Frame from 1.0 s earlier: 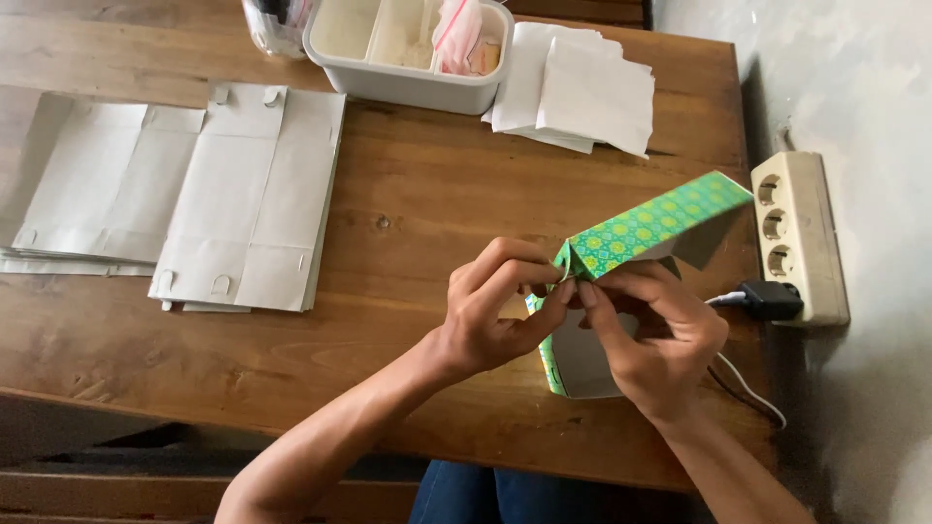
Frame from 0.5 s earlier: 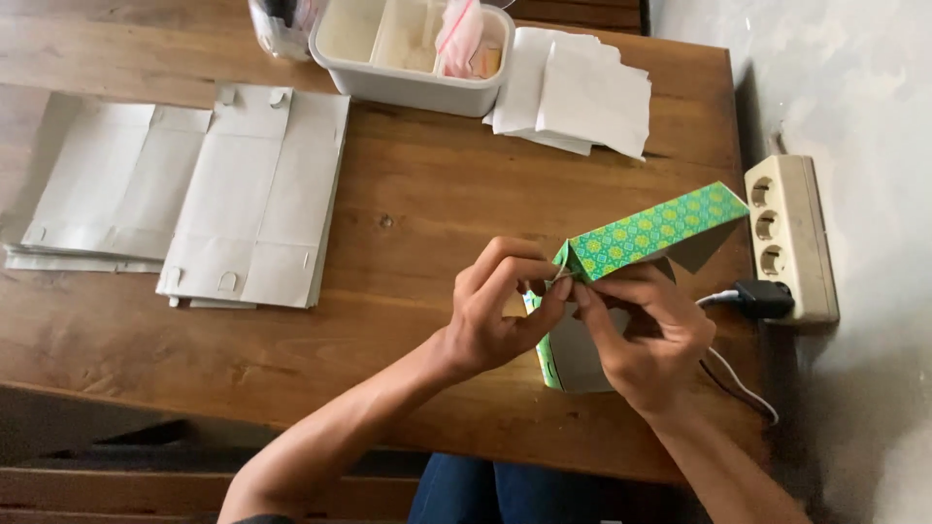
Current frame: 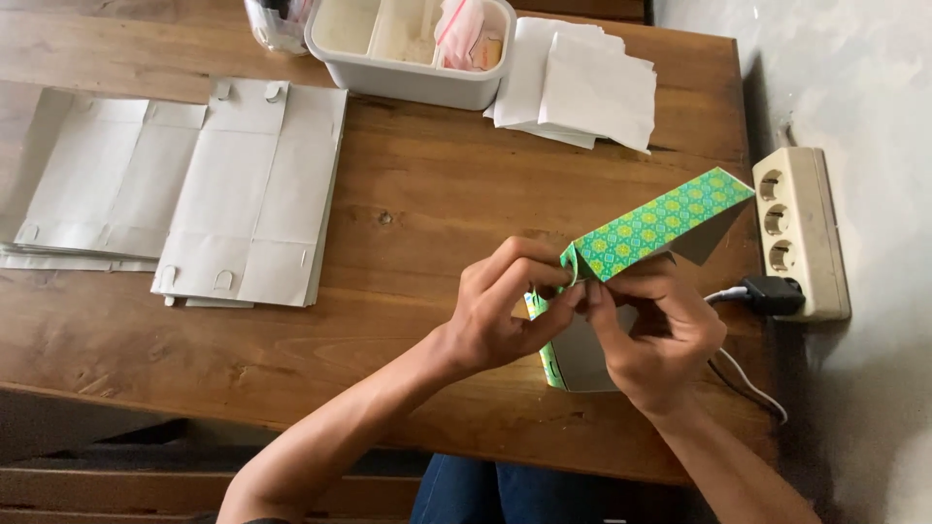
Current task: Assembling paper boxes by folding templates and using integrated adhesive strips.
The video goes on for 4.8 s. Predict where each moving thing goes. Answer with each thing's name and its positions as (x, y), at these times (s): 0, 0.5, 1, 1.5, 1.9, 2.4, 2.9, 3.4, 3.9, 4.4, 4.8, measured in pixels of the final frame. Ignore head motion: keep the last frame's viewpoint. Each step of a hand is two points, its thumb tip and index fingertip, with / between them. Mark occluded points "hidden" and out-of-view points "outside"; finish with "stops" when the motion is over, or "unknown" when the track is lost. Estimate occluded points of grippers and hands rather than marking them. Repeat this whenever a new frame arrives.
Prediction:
left hand: (572, 279)/(567, 278) (572, 280)/(565, 279) (562, 271)/(554, 273) (571, 279)/(562, 276) (579, 284)/(574, 267) (572, 270)/(569, 266) (579, 283)/(571, 279) (580, 286)/(575, 280) (578, 278)/(575, 270) (573, 264)/(574, 263) (577, 268)/(567, 252)
right hand: (595, 280)/(604, 283) (597, 286)/(610, 287) (587, 292)/(595, 288) (585, 295)/(598, 293) (603, 277)/(610, 277) (600, 273)/(606, 268) (607, 273)/(606, 269) (603, 282)/(621, 280) (591, 284)/(609, 283) (587, 274)/(592, 269) (582, 277)/(581, 266)

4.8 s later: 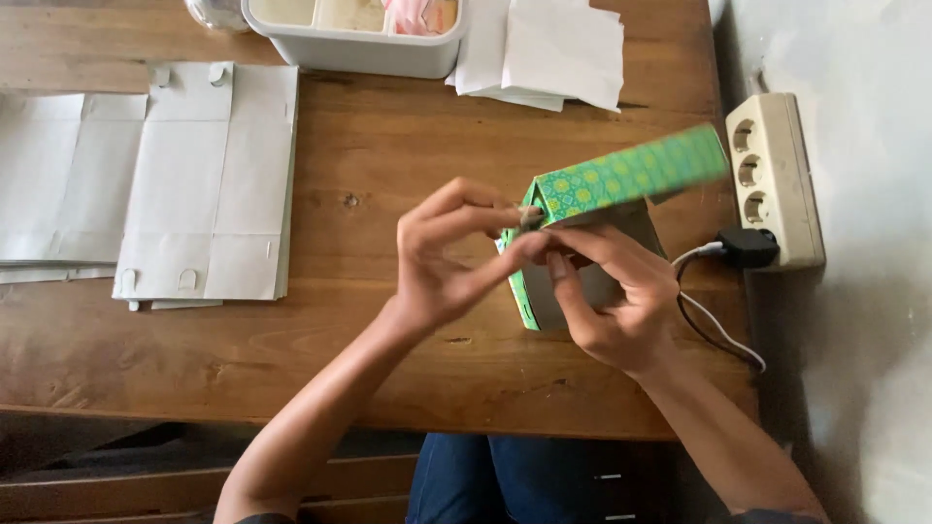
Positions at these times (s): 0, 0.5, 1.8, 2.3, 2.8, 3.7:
green patterned paper box: (600, 226) (620, 230) (554, 252) (542, 242) (570, 192) (729, 139)
left hand: (543, 237)/(531, 221) (541, 237)/(539, 234) (468, 173)/(457, 178) (511, 195)/(475, 137) (517, 155)/(500, 174) (585, 104)/(579, 67)
right hand: (550, 246)/(547, 234) (565, 237)/(567, 237) (602, 226)/(614, 171) (631, 164)/(668, 215) (714, 136)/(710, 102) (623, 209)/(638, 198)

